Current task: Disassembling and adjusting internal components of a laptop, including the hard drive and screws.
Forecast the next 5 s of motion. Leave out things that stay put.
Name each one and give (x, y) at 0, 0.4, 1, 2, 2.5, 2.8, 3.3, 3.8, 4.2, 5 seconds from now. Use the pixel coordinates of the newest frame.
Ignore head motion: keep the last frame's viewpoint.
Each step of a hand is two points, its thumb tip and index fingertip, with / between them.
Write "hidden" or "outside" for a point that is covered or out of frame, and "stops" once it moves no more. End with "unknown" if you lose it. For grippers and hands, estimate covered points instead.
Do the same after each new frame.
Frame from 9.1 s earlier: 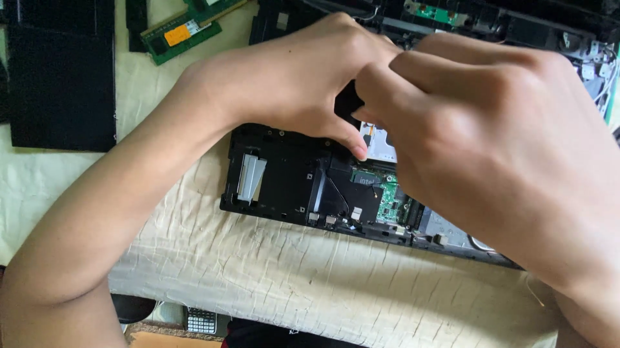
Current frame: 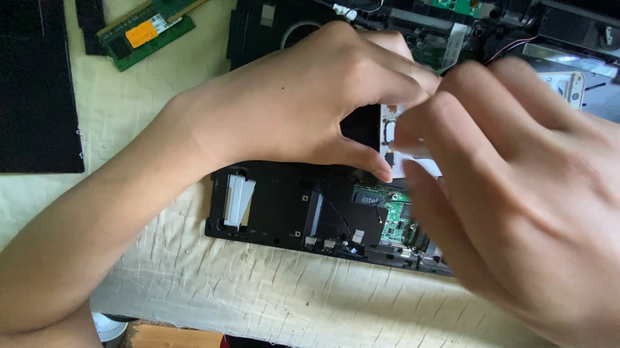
white Samsung phone frame: (475, 124) (479, 123) (473, 111) (488, 106) (481, 98) (481, 95) (474, 111) (469, 103) (468, 115) (474, 111)
left hand: (413, 188)/(405, 137) (384, 193)/(420, 128) (388, 188)/(434, 120) (378, 168)/(425, 119) (348, 113)/(407, 125) (351, 105)/(420, 116) (350, 96)/(423, 119) (343, 95)/(386, 125) (354, 100)/(422, 114) (350, 95)/(405, 127)

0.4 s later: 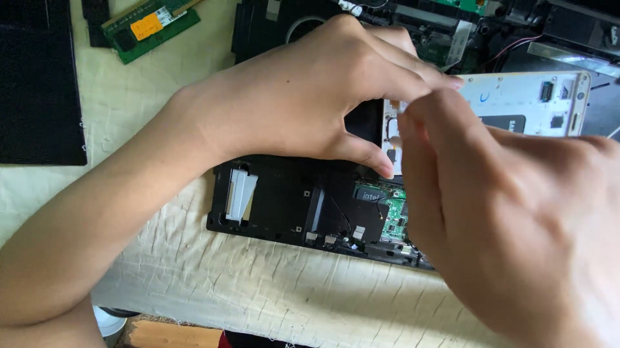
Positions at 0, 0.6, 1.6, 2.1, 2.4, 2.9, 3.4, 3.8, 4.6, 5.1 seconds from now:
white Samsung phone frame: (487, 121) (481, 109) (496, 104) (490, 96) (489, 93) (482, 109) (477, 101) (476, 112) (482, 109) (473, 102)
left hand: (389, 190)/(427, 125) (394, 185)/(441, 118) (384, 166)/(432, 117) (356, 110)/(414, 122) (358, 101)/(427, 114) (358, 93)/(430, 117) (351, 92)/(393, 122) (361, 96)/(429, 112) (358, 91)/(412, 125) (364, 90)/(428, 107)

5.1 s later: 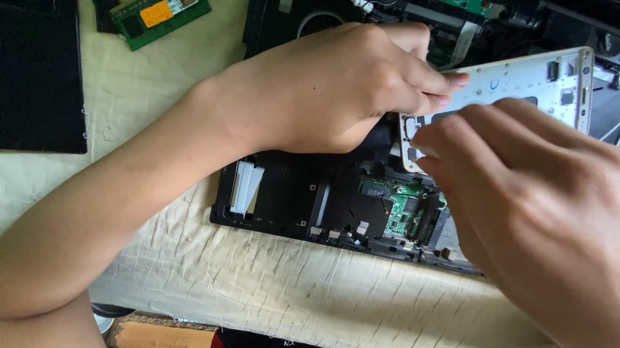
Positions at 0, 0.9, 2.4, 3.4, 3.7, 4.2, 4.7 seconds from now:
white Samsung phone frame: (496, 101) (496, 109) (510, 102) (546, 139) (552, 155) (510, 111) (460, 109)
white precision screwdriver: hidden (440, 141) (613, 175) outside outside outside outside
left hand: (387, 87)/(449, 105) (385, 89)/(403, 124) (415, 65)/(483, 16) (436, 161)/(514, 117) (500, 178)/(532, 94) (454, 46)/(473, 10) (419, 89)/outside
right hand: (421, 136)/(435, 147) (421, 133)/(441, 107) (611, 196)/(605, 196) outside outside outside/(616, 174) outside/(605, 184)

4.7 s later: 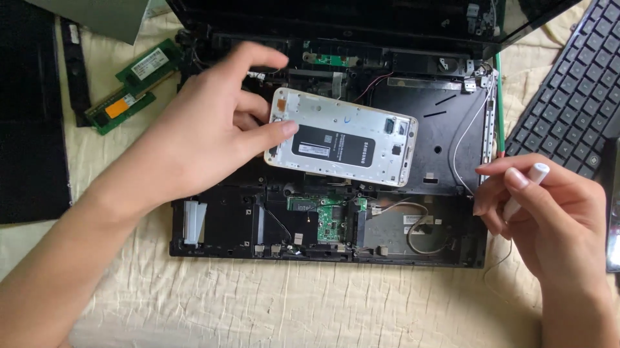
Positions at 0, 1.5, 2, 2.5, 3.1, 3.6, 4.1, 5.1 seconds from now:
white Samsung phone frame: (341, 137) (344, 151) stops
white precision screwdriver: (522, 193) (509, 202) (502, 205) (495, 204) (452, 160) (441, 158) (411, 142) (457, 116)
silver-backed phone display panel: hidden hidden hidden (172, 62) (310, 99) (304, 145) (240, 86) (351, 100)
left hand: (295, 131)/(285, 69) outside unknown
right hand: (513, 175)/(482, 172) (477, 198)/(463, 200) (474, 201)/(455, 206) (460, 200)/(454, 196) (415, 173)/(415, 185) (425, 152)/(398, 146) (405, 128)/(386, 112) (483, 82)/(460, 109)

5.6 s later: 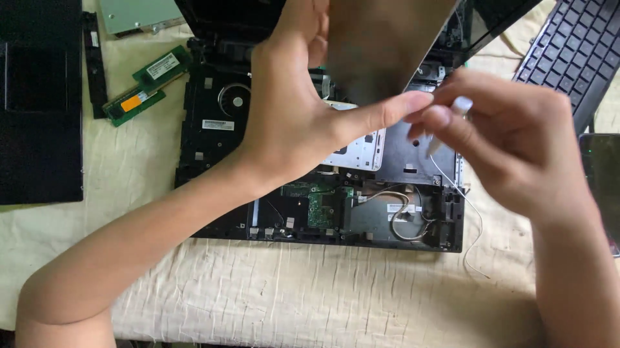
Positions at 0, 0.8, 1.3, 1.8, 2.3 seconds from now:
white Samsung phone frame: (344, 135) (344, 135) (344, 135) (344, 135) (324, 131)
silver-backed phone display panel: (383, 43) (409, 55) (456, 90) (452, 106) (442, 112)
left hand: (425, 98)/(362, 14) (403, 101)/(419, 31) (412, 173)/(407, 19) (393, 116)/(407, 79) (335, 132)/(358, 111)
right hand: (424, 117)/(422, 127) (421, 108)/(439, 128) (431, 117)/(413, 90) (409, 172)/(426, 78) (408, 180)/(416, 78)

